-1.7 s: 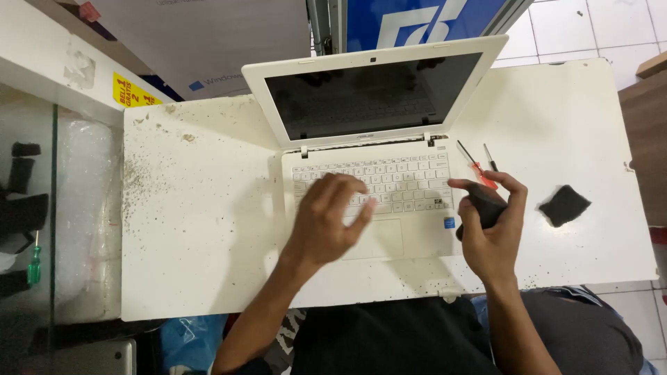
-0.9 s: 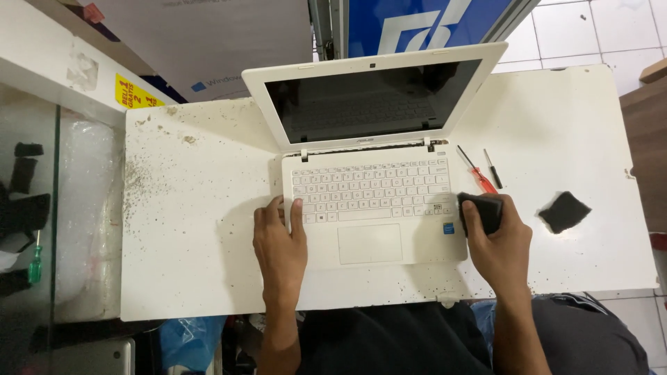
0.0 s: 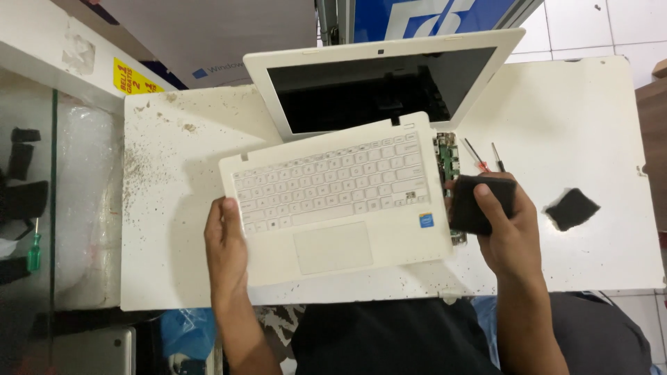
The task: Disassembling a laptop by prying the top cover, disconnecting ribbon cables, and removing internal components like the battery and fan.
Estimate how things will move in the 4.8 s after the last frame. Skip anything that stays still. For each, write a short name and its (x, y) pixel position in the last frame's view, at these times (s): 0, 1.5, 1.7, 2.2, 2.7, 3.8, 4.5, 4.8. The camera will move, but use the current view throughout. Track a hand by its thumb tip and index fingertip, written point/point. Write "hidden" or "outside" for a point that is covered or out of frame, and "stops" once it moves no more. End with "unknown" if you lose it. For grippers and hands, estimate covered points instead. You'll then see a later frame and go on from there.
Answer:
white keyboard top cover: (336, 200) (243, 295) (277, 310) (319, 301) (249, 291) (89, 164) (127, 180) (110, 182)
white Asus laptop: (365, 117) (333, 141) (340, 144) (336, 143) (332, 143) stops
square black foam pad: (480, 204) (427, 174) (433, 175) (432, 175) (431, 172) (236, 156) (196, 180) (179, 185)
left hand: (223, 199)/(247, 198) (210, 239)/(229, 239) (273, 275)/(273, 252) (272, 255)/(286, 242) (268, 275)/(295, 228) (150, 300)/(161, 268) (127, 282)/(163, 259) (113, 256)/(136, 245)
right hand: (471, 184)/(466, 180) (410, 174)/(421, 161) (418, 176)/(431, 165) (418, 180)/(429, 162) (414, 181)/(424, 168) (202, 164)/(206, 133) (175, 178)/(181, 184) (157, 180)/(169, 191)

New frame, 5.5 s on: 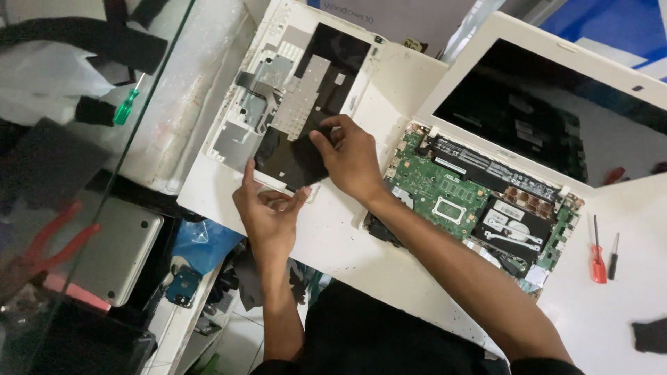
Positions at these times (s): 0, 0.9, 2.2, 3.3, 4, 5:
white keyboard top cover: (292, 96) (339, 103) (339, 103) (313, 95) (307, 105) (341, 122)
square black foam pad: (313, 154) (335, 146) (335, 146) (335, 146) (335, 146) (333, 161)
short black connector cable: (511, 266) (511, 266) (511, 266) (511, 271) (576, 288) (571, 294)
left hand: (305, 192)/(250, 164) (425, 212)/(416, 191) (529, 217)/(540, 191) (261, 78)/(263, 79) (263, 83)/(261, 83) (264, 83)/(253, 100)
right hand: (317, 132)/(325, 127) (639, 278)/(640, 282) (581, 284)/(594, 270) (546, 288)/(564, 286) (581, 292)/(582, 296) (377, 199)/(370, 188)

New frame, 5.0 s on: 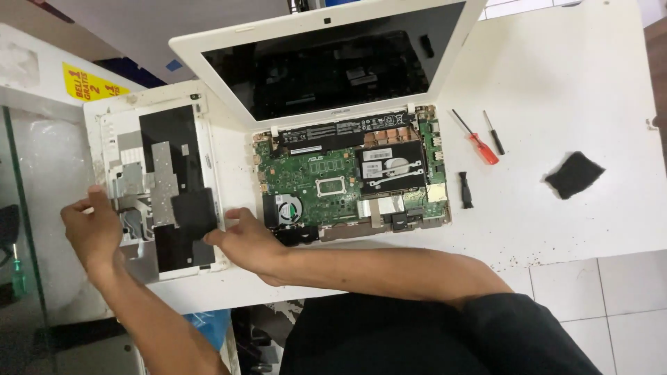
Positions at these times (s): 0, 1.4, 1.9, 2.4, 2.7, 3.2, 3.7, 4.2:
white keyboard top cover: (158, 185) (642, 292) (628, 281) outside outside (617, 148) (592, 139) (580, 148)
square black foam pad: (195, 213) outside outside outside outside outside (634, 136) (614, 141)
ragged black foam piece: (574, 175) (574, 175) (574, 175) (574, 175) (551, 158) (497, 118) (530, 139) (573, 100)
left hand: (94, 189)/(101, 206) (551, 359)/(546, 277) (561, 347)/(574, 240) (546, 204)/(563, 171) (560, 183)/(589, 179) (501, 131)/(497, 113) (530, 153)/(528, 137) (571, 107)/(591, 79)

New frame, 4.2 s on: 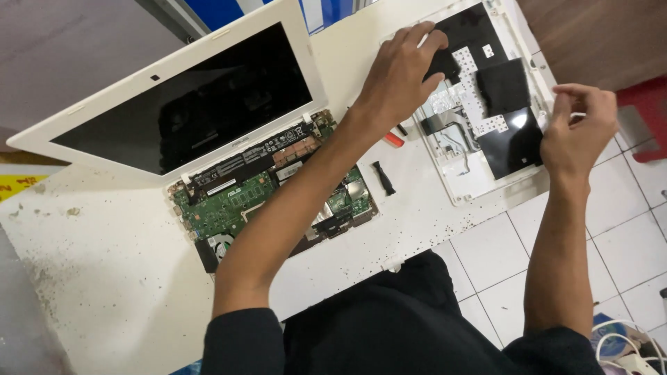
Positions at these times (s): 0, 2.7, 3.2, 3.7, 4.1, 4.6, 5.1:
ragged black foam piece: (442, 67) (422, 75) stops

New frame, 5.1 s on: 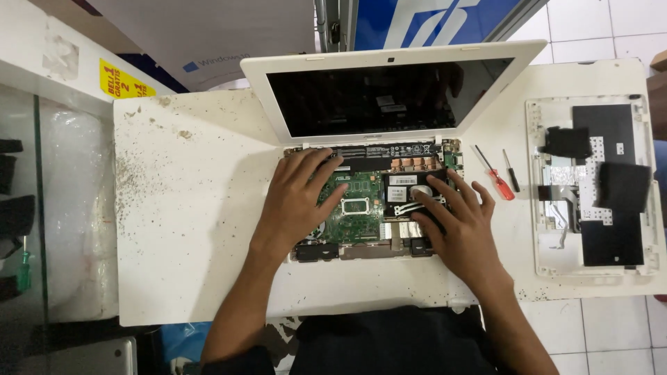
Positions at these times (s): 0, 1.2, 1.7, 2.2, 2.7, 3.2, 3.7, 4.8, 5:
left hand: (346, 187)/(344, 161) (388, 206)/(383, 201) (399, 219)/(394, 180) (403, 223)/(398, 178) (411, 221)/(408, 180) (411, 224)/(411, 182) (414, 205)/(418, 176) (384, 205)/(382, 199) (383, 203)/(377, 203)
right hand: (412, 215)/(413, 198) (461, 212)/(464, 207) (459, 215)/(465, 201) (467, 218)/(471, 202) (471, 220)/(470, 208) (468, 212)/(467, 204) (451, 217)/(451, 193) (421, 225)/(419, 189) (420, 226)/(419, 189)

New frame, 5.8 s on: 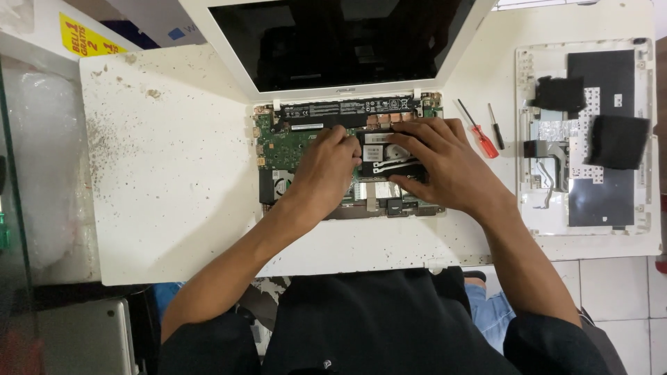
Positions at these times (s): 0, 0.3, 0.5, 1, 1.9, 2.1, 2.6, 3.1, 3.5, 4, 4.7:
black hard drive with metal brackets: (394, 155) (394, 156) (393, 156) (393, 154) (393, 153) (393, 152) (393, 152) (386, 152) (357, 159) (291, 175) (168, 184)
left hand: (355, 158)/(354, 152) (351, 156)/(351, 153) (352, 154)/(353, 152) (350, 157)/(355, 152) (358, 158)/(353, 164) (358, 157)/(354, 161) (362, 153)/(356, 148) (360, 156)/(351, 134) (332, 166)/(326, 140) (265, 182)/(261, 148) (144, 190)/(143, 169)
right hand: (389, 180)/(387, 142) (390, 182)/(388, 143) (390, 181)/(388, 144) (389, 183)/(389, 144) (387, 181)/(387, 142) (386, 183)/(387, 143) (391, 179)/(386, 146) (382, 180)/(377, 146) (371, 189)/(362, 143) (328, 210)/(317, 156) (184, 206)/(156, 180)

